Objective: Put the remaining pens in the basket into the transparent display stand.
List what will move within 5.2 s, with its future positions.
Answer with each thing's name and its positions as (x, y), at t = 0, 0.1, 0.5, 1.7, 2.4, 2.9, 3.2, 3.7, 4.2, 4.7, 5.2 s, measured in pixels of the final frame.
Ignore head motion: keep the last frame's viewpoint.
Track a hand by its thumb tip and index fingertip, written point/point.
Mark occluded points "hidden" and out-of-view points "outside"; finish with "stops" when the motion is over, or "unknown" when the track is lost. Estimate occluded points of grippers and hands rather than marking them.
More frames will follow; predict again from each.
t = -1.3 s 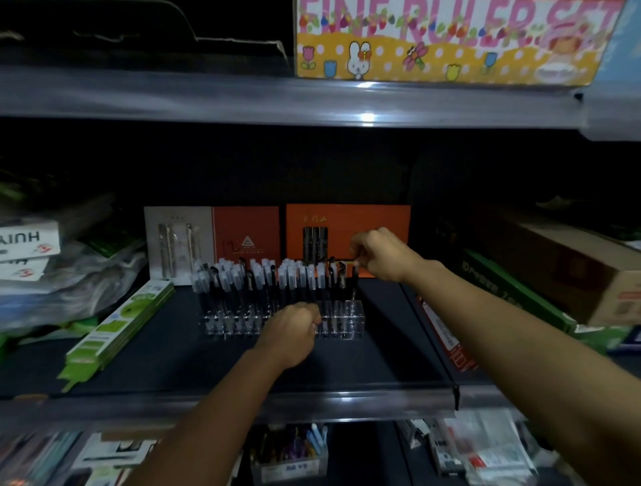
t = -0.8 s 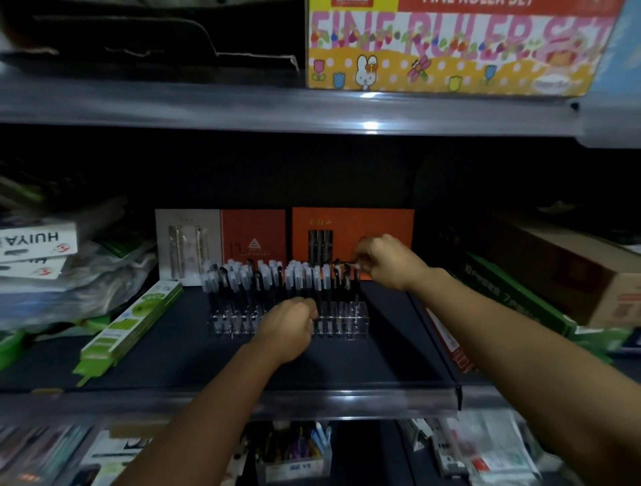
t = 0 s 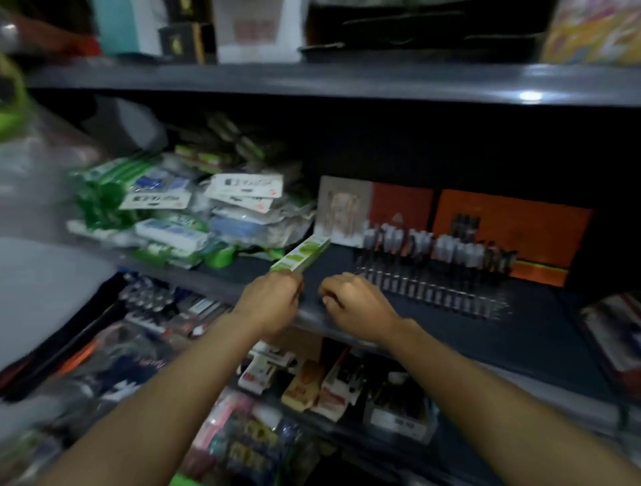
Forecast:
black pen with clear cap: hidden hidden outside outside outside (262, 346) (375, 271) (526, 261) (545, 234) (548, 256) (531, 263)
black pen with clear cap: hidden hidden outside outside outside (261, 349) (373, 274) (520, 265) (490, 267) stops
left hand: (295, 291)/(297, 289) (260, 310)/(261, 310) (159, 450)/(165, 444) outside outside (267, 362)/(276, 362) (370, 287)/(378, 292) (507, 274)/(524, 280) (469, 279)/(483, 284) stops
right hand: (325, 294)/(326, 297) (293, 309)/(293, 314) (207, 415)/(208, 417) (202, 484)/(201, 485) (224, 455)/(224, 461) (306, 318)/(306, 320) (422, 263)/(421, 261) (537, 239)/(537, 239) (587, 206)/(576, 209) (578, 231)/(565, 229) (545, 247)/(533, 246)

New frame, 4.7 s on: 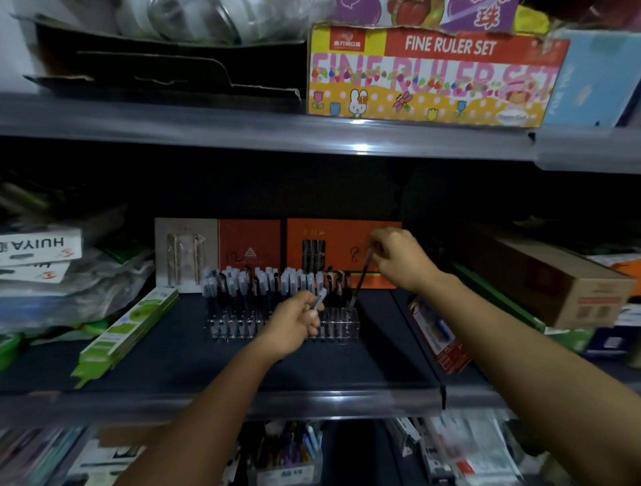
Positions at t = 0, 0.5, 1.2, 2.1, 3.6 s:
black pen with clear cap: (361, 280) (353, 287) (347, 288) hidden hidden
black pen with clear cap: (316, 303) (316, 302) (315, 304) (350, 279) (348, 298)
left hand: (311, 311)/(322, 313) (311, 310)/(321, 311) (311, 313)/(322, 313) (308, 311)/(320, 303) (291, 318)/(301, 315)
right hand: (379, 252)/(372, 251) (364, 267)/(356, 267) (358, 279)/(346, 275) (372, 250)/(365, 253) (354, 289)/(351, 278)

